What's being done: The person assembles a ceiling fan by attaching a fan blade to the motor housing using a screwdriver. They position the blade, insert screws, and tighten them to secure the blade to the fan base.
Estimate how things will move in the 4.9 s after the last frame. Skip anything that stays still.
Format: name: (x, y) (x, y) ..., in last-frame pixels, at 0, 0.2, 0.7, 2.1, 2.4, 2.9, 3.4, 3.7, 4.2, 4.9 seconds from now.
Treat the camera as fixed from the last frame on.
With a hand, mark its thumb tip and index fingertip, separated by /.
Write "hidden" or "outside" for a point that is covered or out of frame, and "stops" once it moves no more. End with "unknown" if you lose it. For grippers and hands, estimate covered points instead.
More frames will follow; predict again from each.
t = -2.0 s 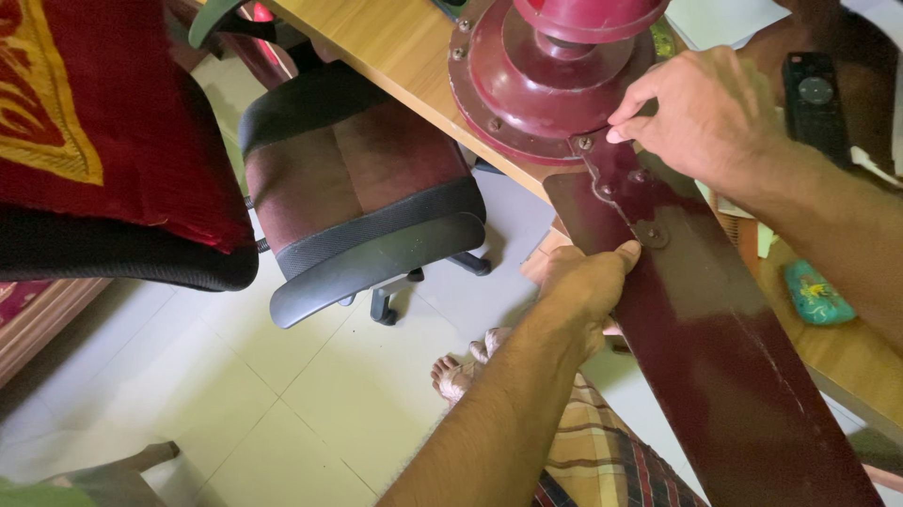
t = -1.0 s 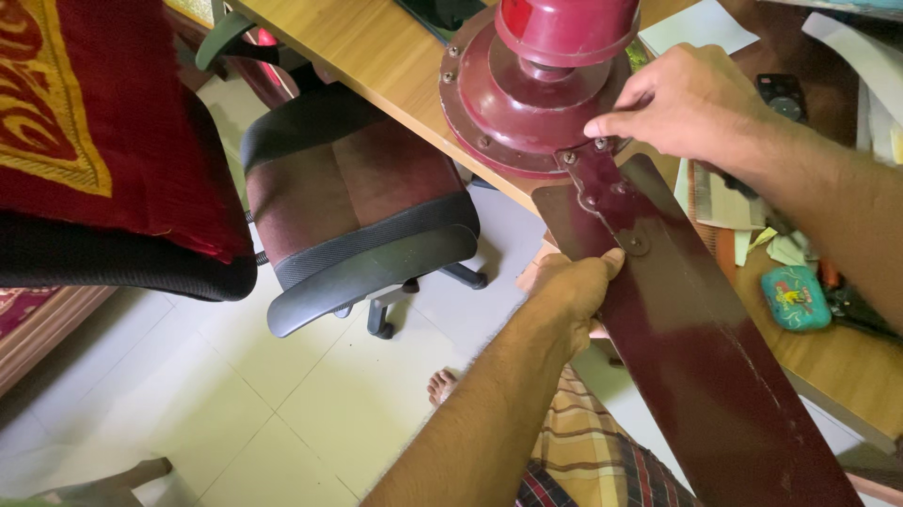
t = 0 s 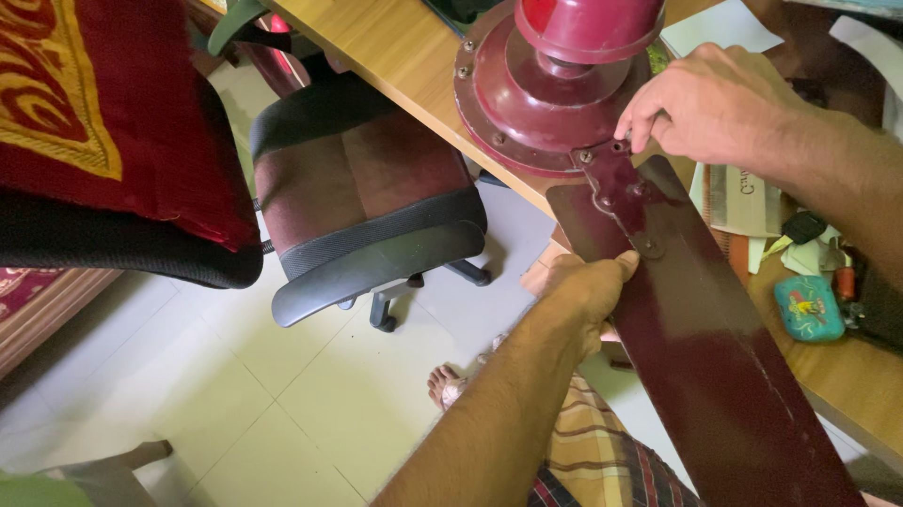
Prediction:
right hand: (652, 134)/(629, 140) (635, 155)/(631, 138) (623, 149)/(623, 128) (618, 151)/(624, 141) (623, 153)/(627, 141) (609, 148)/(630, 135) (628, 155)/(634, 139) (616, 157)/(630, 137) (631, 157)/(622, 145) (635, 147)/(642, 142)

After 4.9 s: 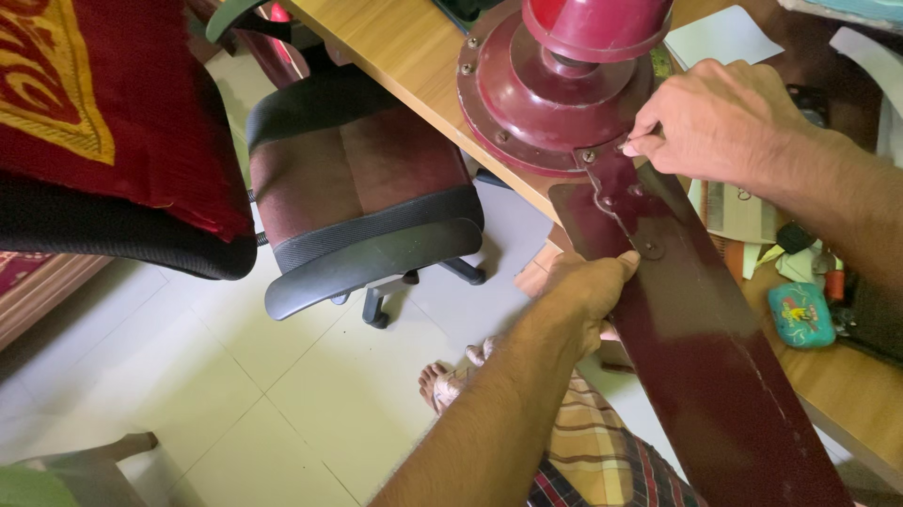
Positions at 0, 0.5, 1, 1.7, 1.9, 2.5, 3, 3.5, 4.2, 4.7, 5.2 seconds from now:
right hand: (637, 150)/(644, 145) (622, 149)/(636, 136) (626, 154)/(632, 141) (626, 167)/(629, 143) (626, 163)/(631, 143) (617, 152)/(643, 141) (639, 151)/(641, 149) (626, 146)/(629, 144) (614, 161)/(639, 146) (628, 156)/(634, 145) (620, 160)/(641, 147)

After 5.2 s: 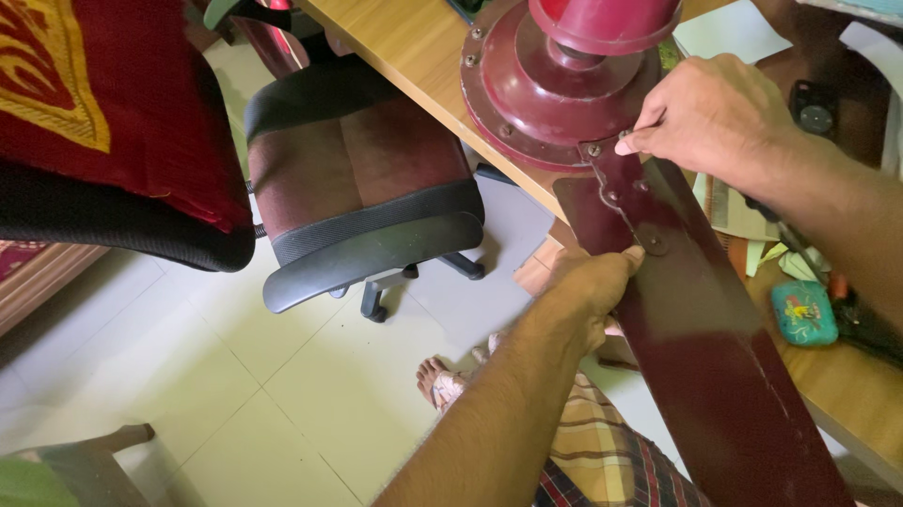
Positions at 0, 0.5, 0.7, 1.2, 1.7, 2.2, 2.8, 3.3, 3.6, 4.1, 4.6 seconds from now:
maroon fan blade: (711, 349) (711, 352) (713, 351) (715, 351) (716, 352) (712, 351) (689, 338) stops
screwdriver with red and black handle: (759, 208) (783, 163) (788, 165) (832, 98) (753, 18) (730, 27) (721, 14) (734, 1) (727, 8) (721, 13) (705, 21)
left hand: (640, 246)/(638, 260) (640, 247)/(630, 261) (644, 250)/(633, 256) (641, 256)/(616, 267) (644, 251)/(629, 269) (639, 255)/(631, 269) (621, 262)/(610, 275) (620, 262)/(604, 272) (622, 268)/(602, 261) (622, 267)/(599, 263) (623, 263)/(606, 273)
right hand: (624, 152)/(646, 139) (715, 89)/(731, 40) (750, 86)/(740, 44) (793, 46)/(781, 31) (797, 30)/(791, 16) outside outside outside outside outside outside

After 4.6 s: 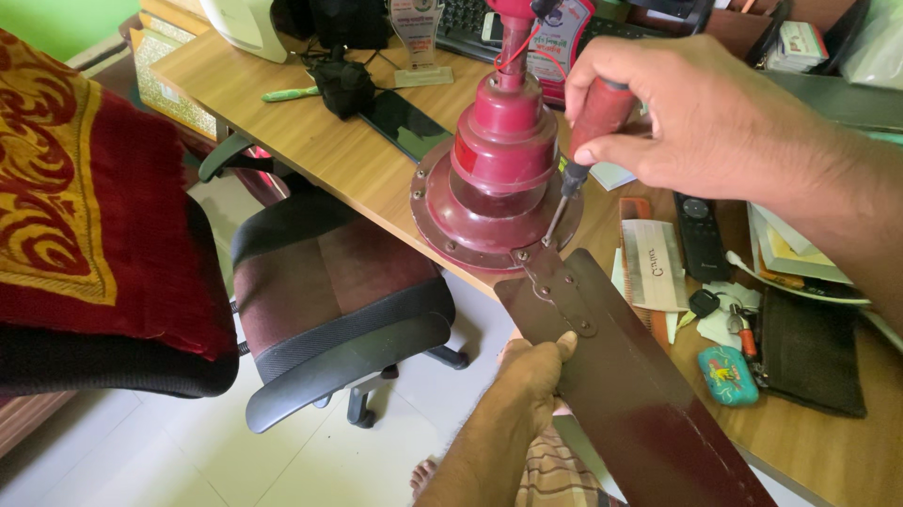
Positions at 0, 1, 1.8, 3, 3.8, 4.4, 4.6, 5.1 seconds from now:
screwdriver with red and black handle: (576, 173) (574, 176) (593, 163) (601, 174) stops
right hand: (590, 154)/(588, 108) (559, 153)/(586, 112) (609, 113)/(628, 127) (593, 142)/(597, 130) (621, 169)/(629, 135) (634, 163)/(619, 143) (622, 167)/(609, 129) (637, 158)/(613, 155)

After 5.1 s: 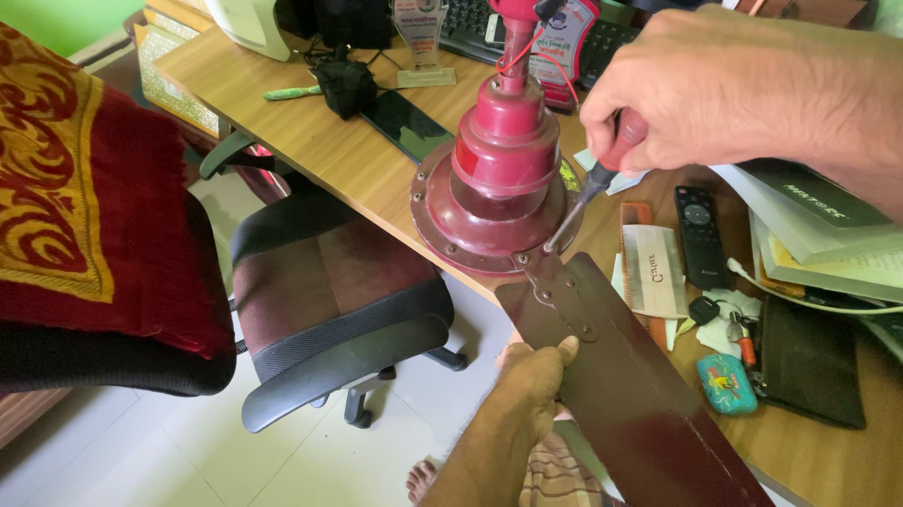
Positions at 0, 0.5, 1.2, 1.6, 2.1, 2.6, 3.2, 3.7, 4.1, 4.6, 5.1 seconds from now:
maroon fan blade: (638, 401) (638, 403) (639, 401) (636, 401) (635, 391) (627, 381) (632, 392) stops
screwdriver with red and black handle: (600, 176) (597, 191) (599, 173) (588, 182) (583, 180) (579, 187) (581, 177) (581, 180) (581, 188) (600, 176) (575, 188)
left hand: (574, 339)/(565, 345) (576, 339)/(555, 349) (576, 341)/(563, 348) (574, 342)/(557, 347) (574, 338)/(555, 344) (569, 333)/(567, 333) (573, 335)/(554, 331) (572, 335)/(559, 330) (572, 335)/(553, 339) (571, 337)/(558, 333) (572, 336)/(551, 343)
right hand: (637, 156)/(613, 152) (605, 175)/(627, 159) (653, 158)/(607, 153) (605, 165)/(595, 150) (580, 179)/(604, 155) (621, 169)/(584, 162) (610, 165)/(600, 153) (606, 174)/(581, 157) (621, 169)/(588, 175) (590, 161)/(655, 134) (591, 200)/(565, 161)

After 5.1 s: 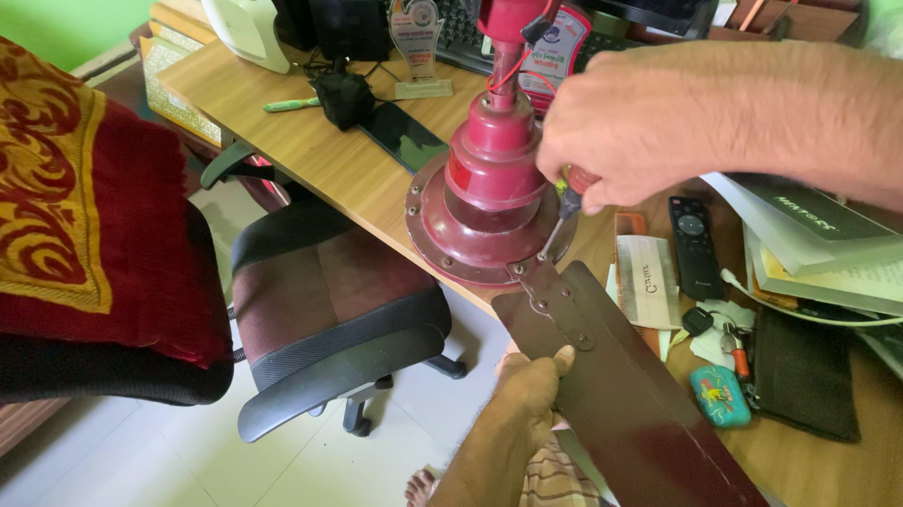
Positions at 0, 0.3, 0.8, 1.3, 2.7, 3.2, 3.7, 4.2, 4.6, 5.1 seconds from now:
maroon fan blade: (634, 407) (632, 408) (634, 408) (633, 403) (639, 412) (634, 415) (639, 424) (639, 417) (645, 414) (646, 413)
screwdriver with red and black handle: (570, 201) (587, 192) (551, 245) (570, 219) (652, 157) (673, 246) hidden hidden hidden hidden
left hand: (571, 347)/(551, 355) (570, 350)/(552, 356) (575, 345)/(563, 345) (573, 346)/(557, 355) (575, 352)/(556, 339) (569, 350)/(561, 336) (576, 347)/(575, 350) (577, 341)/(584, 349) (581, 337)/(573, 342) (577, 344)/(553, 353)
right hand: (585, 213)/(560, 174) (589, 176)/(637, 147) (539, 232)/(559, 188) (611, 212)/(633, 187) (691, 168)/(668, 139) (689, 267)/(686, 257) (574, 232)/(591, 226) (558, 246)/(548, 245) (557, 253)/(568, 249) (562, 248)/(560, 241)

